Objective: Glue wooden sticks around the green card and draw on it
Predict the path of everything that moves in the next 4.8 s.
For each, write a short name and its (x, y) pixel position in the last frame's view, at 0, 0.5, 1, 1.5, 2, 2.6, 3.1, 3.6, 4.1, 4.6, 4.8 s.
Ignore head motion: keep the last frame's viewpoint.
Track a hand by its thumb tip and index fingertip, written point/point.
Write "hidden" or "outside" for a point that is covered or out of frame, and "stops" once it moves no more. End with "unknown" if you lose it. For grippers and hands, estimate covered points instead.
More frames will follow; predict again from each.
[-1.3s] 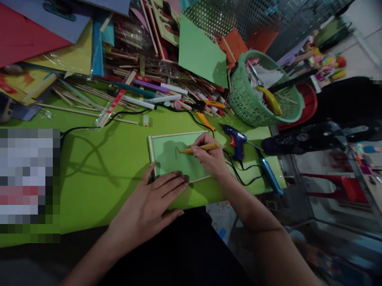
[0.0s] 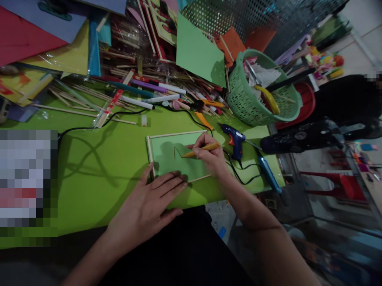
yellow marker pen: (200, 151) (203, 141) (197, 145) (197, 147) (196, 147) (197, 147) (195, 149) (199, 150) (195, 152) stops
left hand: (181, 207)/(190, 184) (189, 208)/(194, 184) (190, 206)/(195, 181) (192, 200)/(196, 177) stops
right hand: (193, 148)/(197, 151) (199, 142)/(196, 139) (189, 143)/(192, 142) (187, 145)/(193, 147) (185, 146)/(191, 148) (187, 146)/(192, 148) (185, 148)/(191, 149) (189, 148)/(194, 150) (185, 150)/(192, 152) stops

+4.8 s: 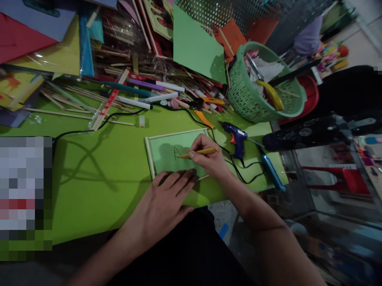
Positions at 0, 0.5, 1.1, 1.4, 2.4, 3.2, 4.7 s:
yellow marker pen: (198, 153) (201, 151) (199, 152) (198, 152) (198, 152) (227, 141) (230, 144)
left hand: (195, 202)/(197, 179) (195, 201)/(198, 178) (194, 202)/(198, 179) (193, 202)/(197, 178) (194, 201)/(197, 179) (194, 203)/(198, 179) (144, 170)/(152, 152)
right hand: (188, 153)/(195, 154) (191, 150)/(197, 151) (190, 150)/(196, 152) (188, 151)/(195, 151) (187, 151)/(194, 152) (221, 137)/(222, 136) (224, 143)/(221, 138)

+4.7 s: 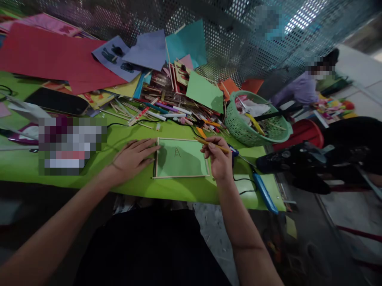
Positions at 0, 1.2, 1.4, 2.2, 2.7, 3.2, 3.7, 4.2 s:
yellow marker pen: (213, 145) (190, 154) (190, 154) (192, 154) (196, 153) (198, 147) (190, 145) (189, 146)
left hand: (152, 157)/(160, 148) (151, 167)/(162, 157) (151, 167)/(162, 157) (150, 167)/(162, 157) (152, 167)/(162, 157) (153, 172)/(163, 159) (153, 175)/(164, 161) (153, 175)/(164, 161)
right hand: (208, 143)/(208, 141) (182, 153)/(188, 155) (183, 152)/(188, 154) (186, 151)/(191, 154) (189, 151)/(193, 153) (191, 146)/(194, 146) (182, 144)/(188, 145) (182, 145)/(187, 147)

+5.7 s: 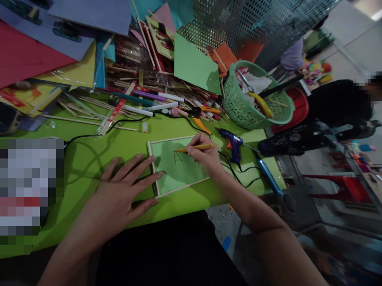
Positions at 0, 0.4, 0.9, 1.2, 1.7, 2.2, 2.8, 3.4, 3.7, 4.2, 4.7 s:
yellow marker pen: (193, 149) (193, 149) (195, 148) (195, 148) (196, 148) (198, 146) (187, 144) (184, 149) stops
green card with wooden stick border: (180, 164) (180, 164) (180, 164) (180, 164) (180, 164) (180, 164) (172, 164) stops
left hand: (154, 196)/(164, 174) (154, 196)/(163, 174) (154, 196)/(163, 173) (154, 195)/(163, 173) (154, 195)/(164, 174) (155, 195)/(163, 175) (152, 193)/(154, 176) (152, 194)/(157, 175) stops
right hand: (186, 148)/(191, 148) (186, 149)/(190, 149) (188, 148)/(193, 148) (187, 148)/(192, 148) (188, 147)/(193, 148) (190, 148)/(191, 143) (182, 143)/(181, 141) (174, 150)/(181, 148) (172, 150)/(179, 149) (175, 149)/(181, 149) (172, 150)/(179, 149)

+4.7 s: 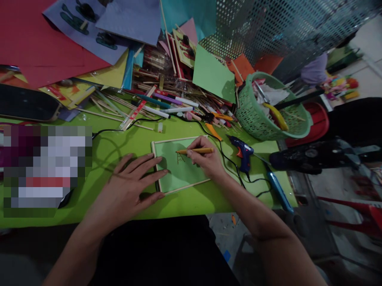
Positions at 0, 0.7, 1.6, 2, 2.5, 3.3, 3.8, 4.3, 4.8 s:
yellow marker pen: (195, 151) (195, 151) (194, 151) (193, 153) (191, 155) (195, 158) (204, 150) (201, 150) (200, 150)
right hand: (185, 151)/(191, 151) (184, 151)/(190, 151) (183, 151)/(189, 152) (182, 153)/(187, 153) (181, 156)/(186, 156) (186, 160)/(190, 159) (195, 150)/(198, 150) (192, 149)/(196, 150) (192, 150)/(195, 150)

